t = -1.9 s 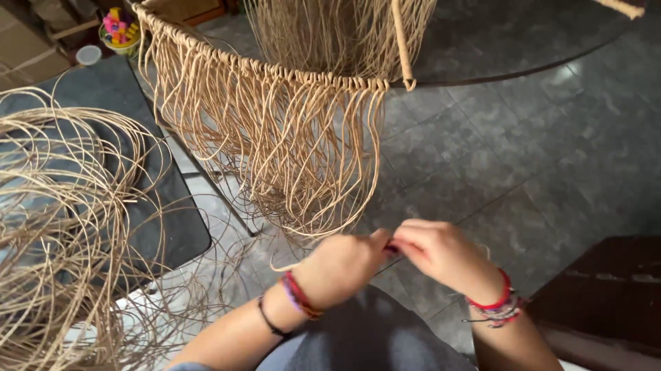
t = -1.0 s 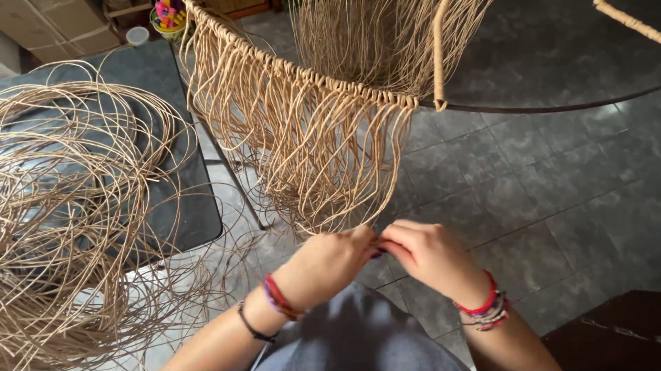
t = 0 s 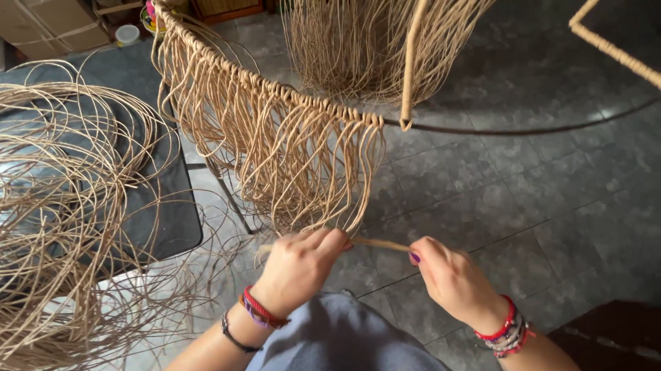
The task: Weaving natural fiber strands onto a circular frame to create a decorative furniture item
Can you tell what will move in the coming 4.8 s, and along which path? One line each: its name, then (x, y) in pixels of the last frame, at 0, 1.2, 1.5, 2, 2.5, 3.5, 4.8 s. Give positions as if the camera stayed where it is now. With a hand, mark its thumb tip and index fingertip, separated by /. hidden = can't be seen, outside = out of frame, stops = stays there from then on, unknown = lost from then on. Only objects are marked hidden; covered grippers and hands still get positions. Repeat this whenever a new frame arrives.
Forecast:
tan fiber strand: (377, 243) (377, 121) (376, 142) (377, 136) (395, 166) (341, 101) (347, 129)
left hand: (346, 249)/(339, 251) (397, 200)/(399, 164) (398, 199)/(397, 168) (408, 197)/(405, 174) (385, 183)/(382, 177) (375, 145)/(360, 120) (349, 184)/(358, 162)
right hand: (423, 256)/(416, 258) (404, 122)/(397, 116) (399, 141)/(394, 135) (412, 140)/(415, 144) (393, 162)/(390, 131) (392, 186)/(389, 177) (382, 201)/(376, 209)

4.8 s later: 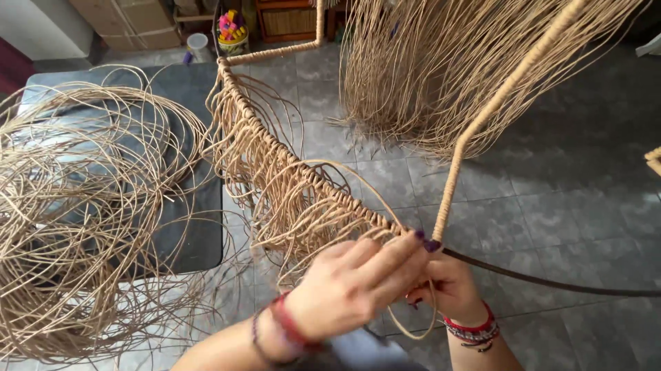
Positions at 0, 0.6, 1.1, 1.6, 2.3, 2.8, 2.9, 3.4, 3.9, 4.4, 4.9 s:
tan fiber strand: (387, 209) (422, 272) (402, 272) (437, 304) (419, 234) (410, 232) (410, 232) (393, 242) (376, 240) (383, 229) hidden
left hand: (379, 270)/(392, 249) (338, 229)/(283, 219) (248, 234)/(269, 221) (425, 310)/(450, 283) (407, 169)/(415, 202) (387, 150)/(388, 196) (372, 139)/(369, 188) (337, 184)/(354, 229) (314, 257)/(324, 296) (379, 273)/(382, 274) (403, 324)/(432, 280)
right hand: (409, 293)/(400, 294) (420, 310)/(410, 307) (433, 312)/(422, 314) (442, 298)/(432, 276) (426, 267)/(424, 263) (413, 254)/(398, 258) (411, 255)/(399, 265) (392, 268)/(383, 279) (402, 279)/(403, 278) (410, 236)/(428, 232) (431, 279)/(434, 261)

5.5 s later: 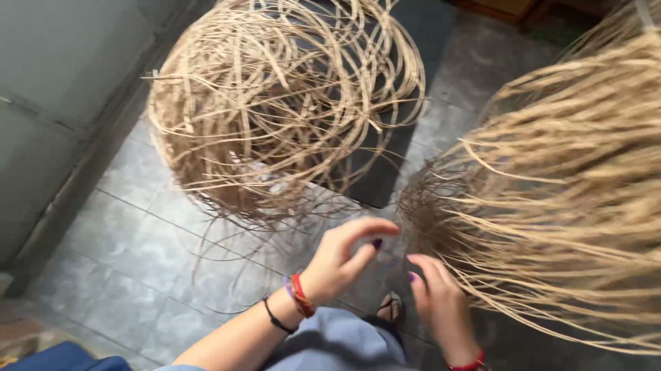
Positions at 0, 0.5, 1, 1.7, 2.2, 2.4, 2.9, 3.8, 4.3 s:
tan fiber strand: hidden hidden hidden hidden hidden hidden hidden (208, 82) (195, 63)
left hand: (375, 249)/(397, 233) (263, 158)/(275, 135) (266, 113)/(279, 112) (256, 145)/(257, 143) (267, 104)/(281, 100) (302, 111)/(308, 124) (309, 146)/(296, 167) (180, 89)/(186, 83) (193, 63)/(224, 68)
right hand: (418, 277)/(412, 262) (297, 159)/(282, 130) (252, 81)/(249, 73) (242, 131)/(217, 123) (321, 106)/(311, 106) (352, 110)/(345, 111) (336, 126)/(345, 94) (213, 74)/(210, 72) (199, 77)/(206, 75)

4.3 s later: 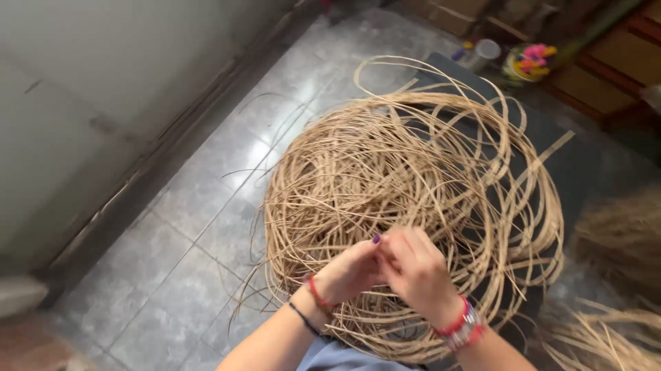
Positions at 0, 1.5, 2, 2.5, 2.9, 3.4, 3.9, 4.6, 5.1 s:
tan fiber strand: (376, 232) outside outside outside outside (620, 363) outside outside outside
left hand: (381, 241)/(406, 244) (556, 353)/outside outside (619, 369)/outside (622, 358)/(622, 370) outside outside outside outside
right hand: (379, 250)/(388, 252) outside outside outside outside outside outside outside outside

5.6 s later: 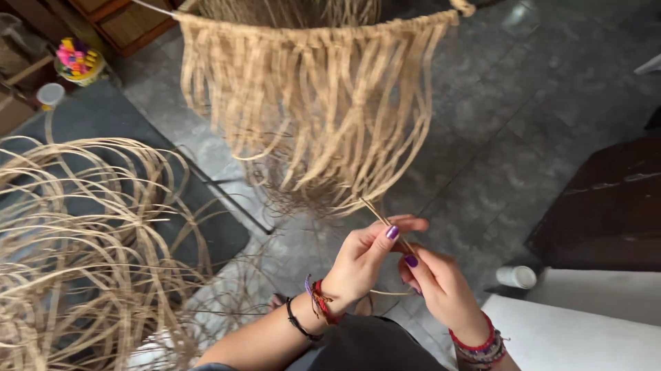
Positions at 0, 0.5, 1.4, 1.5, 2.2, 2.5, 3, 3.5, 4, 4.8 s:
tan fiber strand: (401, 241) (467, 225) (478, 233) (487, 248) (470, 221) (471, 232) (463, 210) (451, 168) (459, 121) outside
left hand: (393, 230)/(420, 232) (402, 189)/(423, 187) (429, 254)/(416, 218) (480, 265)/(474, 222) (414, 241)/(416, 232) (467, 255)/(458, 214) (462, 230)/(459, 182) (417, 171)/(416, 170) (439, 123)/(435, 140) (470, 68)/(441, 33)
right hand: (410, 256)/(391, 257) (507, 249)/(490, 245) (534, 240)/(525, 240) (504, 248)/(497, 249) (522, 224)/(511, 224) (495, 230)/(490, 234) (478, 208)/(479, 214) (490, 170)/(481, 174) (491, 120)/(486, 125) outside

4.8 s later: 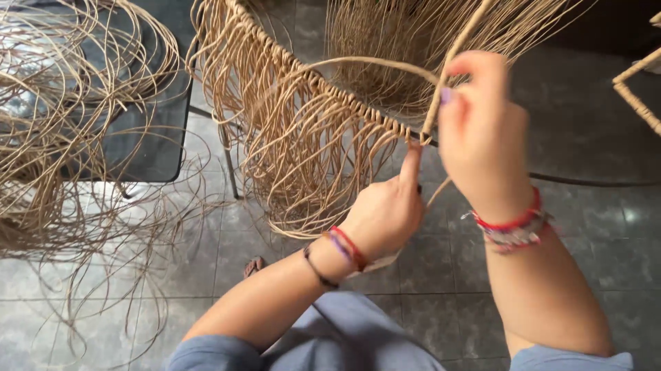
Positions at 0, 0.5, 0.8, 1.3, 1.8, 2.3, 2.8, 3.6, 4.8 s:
tan fiber strand: (418, 74) (402, 179) (397, 163) (377, 140) (385, 140) (376, 159) (369, 156) (351, 163) (324, 115)
left hand: (416, 195)/(415, 143) (417, 186)/(395, 180) (388, 188)/(399, 202) (377, 147)/(377, 150) (328, 111)/(353, 114) (239, 91)/(241, 95) (241, 70)/(252, 37) (238, 72)/(243, 65) (292, 76)/(326, 98)
right hand: (453, 93)/(449, 77) (414, 136)/(411, 148) (385, 182)/(406, 156) (374, 188)/(384, 201) (387, 183)/(379, 177) (374, 178)/(368, 185) (379, 173)/(366, 180) (361, 177)/(357, 166) (339, 147)/(345, 138)

